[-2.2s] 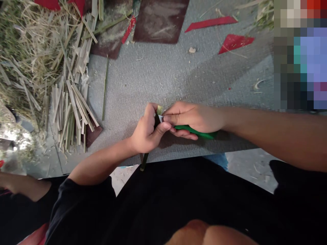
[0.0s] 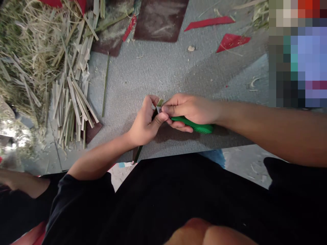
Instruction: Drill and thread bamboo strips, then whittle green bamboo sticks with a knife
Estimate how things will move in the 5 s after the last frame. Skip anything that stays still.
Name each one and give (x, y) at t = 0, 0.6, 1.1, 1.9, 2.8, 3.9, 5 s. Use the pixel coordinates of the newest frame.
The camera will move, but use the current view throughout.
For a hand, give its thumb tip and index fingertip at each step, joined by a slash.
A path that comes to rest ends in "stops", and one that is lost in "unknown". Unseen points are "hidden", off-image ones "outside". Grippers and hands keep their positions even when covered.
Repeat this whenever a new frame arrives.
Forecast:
left hand: (168, 118)/(158, 110) (165, 115)/(158, 108) (170, 121)/(160, 112) (165, 111)/(157, 108) (169, 118)/(157, 110) (172, 126)/(159, 111) (172, 125)/(158, 112)
right hand: (150, 111)/(167, 122) (149, 106)/(168, 119) (152, 116)/(172, 125) (149, 107)/(167, 119) (151, 113)/(170, 122) (152, 119)/(172, 127) (150, 115)/(171, 124)

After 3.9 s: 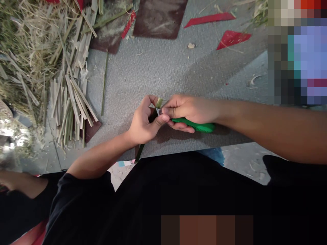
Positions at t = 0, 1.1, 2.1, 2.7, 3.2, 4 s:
green-handled utility knife: (185, 121) (183, 122) (182, 105) (188, 118) (186, 119) (187, 121)
left hand: (172, 124)/(159, 109) (172, 123)/(158, 110) (176, 123)/(160, 109) (174, 134)/(159, 111) stops
right hand: (151, 117)/(172, 125) (150, 113)/(170, 122) (152, 99)/(168, 103) (152, 111)/(173, 124) (151, 111)/(174, 126) (150, 114)/(173, 126)

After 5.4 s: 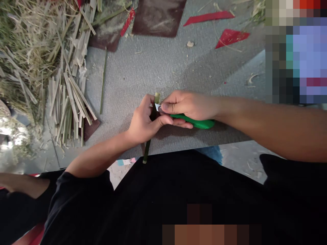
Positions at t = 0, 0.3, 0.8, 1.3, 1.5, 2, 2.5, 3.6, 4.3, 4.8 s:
left hand: (174, 126)/(156, 108) (175, 127)/(157, 105) (173, 121)/(155, 104) (175, 126)/(157, 104) (174, 123)/(157, 105) (172, 119)/(159, 102) (174, 122)/(158, 105) (169, 120)/(159, 105) (167, 118)/(158, 105) (170, 123)/(159, 105)
right hand: (148, 109)/(169, 123) (152, 111)/(170, 124) (149, 108)/(168, 123) (150, 111)/(171, 122) (150, 110)/(170, 122) (149, 106)/(170, 120) (152, 112)/(174, 120) (149, 109)/(167, 120) (150, 107)/(164, 118) (152, 113)/(172, 120)

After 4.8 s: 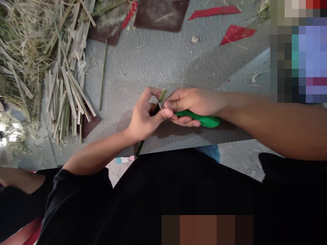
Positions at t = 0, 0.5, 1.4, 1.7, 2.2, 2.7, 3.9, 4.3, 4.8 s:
green-handled utility knife: (189, 114) (182, 116) (182, 116) (187, 116) (183, 115) (184, 115) (187, 115) (188, 111) (188, 114)
left hand: (172, 120)/(161, 102) (166, 112)/(159, 99) (169, 114)/(158, 100) (171, 119)/(160, 102) (168, 111)/(158, 100) (168, 112)/(158, 101) (174, 119)/(160, 103) (175, 119)/(160, 106) (170, 115)/(157, 101)
right hand: (154, 110)/(174, 118) (152, 103)/(171, 114) (151, 107)/(171, 116) (153, 110)/(172, 118) (150, 105)/(171, 115) (153, 103)/(170, 115) (152, 107)/(172, 117) (155, 104)/(173, 115) (160, 109)/(178, 118)

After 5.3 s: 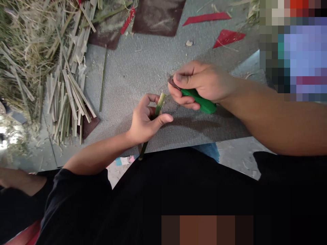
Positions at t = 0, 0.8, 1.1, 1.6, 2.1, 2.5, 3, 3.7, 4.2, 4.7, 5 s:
green bamboo stick: (152, 125) (152, 123) (153, 123) (154, 118) (152, 119) stops
green-handled utility knife: (192, 94) (187, 93) (187, 94) (189, 87) (185, 114) (181, 114) (181, 113) (180, 111) (185, 112) (180, 111) (183, 113)
left hand: (173, 128)/(160, 106) (171, 122)/(160, 104) (175, 121)/(161, 104) (166, 104)/(159, 102) (172, 127)/(161, 104) (171, 124)/(157, 102) (173, 125)/(158, 103) (168, 118)/(157, 100) (173, 123)/(159, 105) (169, 115)/(157, 101) (173, 122)/(159, 103)
right hand: (163, 78)/(182, 97) (157, 91)/(167, 95) (157, 93)/(166, 97) (167, 59)/(176, 84) (156, 108)/(176, 120) (152, 105)/(169, 120) (156, 105)/(172, 119) (155, 96)/(169, 113) (155, 108)/(174, 119) (152, 95)/(169, 111) (155, 107)/(175, 117)

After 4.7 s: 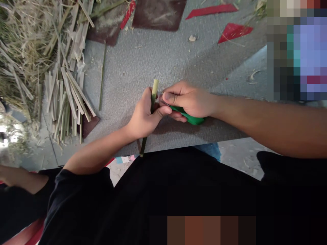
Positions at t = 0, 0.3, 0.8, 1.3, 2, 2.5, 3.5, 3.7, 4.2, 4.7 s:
green-handled utility knife: (181, 110) (185, 113) (183, 111) (188, 111) (188, 112) (184, 111) (188, 111) (188, 111) (188, 110) (190, 112)
left hand: (170, 114)/(158, 100) (174, 121)/(160, 102) (170, 119)/(158, 102) (174, 123)/(159, 104) (173, 123)/(158, 103) (170, 117)/(156, 102) (173, 123)/(156, 102) (173, 121)/(157, 103) (172, 121)/(154, 104) (174, 125)/(155, 106)
right hand: (153, 94)/(171, 110) (156, 107)/(177, 116) (151, 99)/(170, 113) (154, 108)/(172, 119) (153, 108)/(172, 119) (150, 96)/(168, 112) (153, 105)/(171, 117) (153, 105)/(171, 118) (151, 103)/(171, 116) (152, 110)/(174, 122)

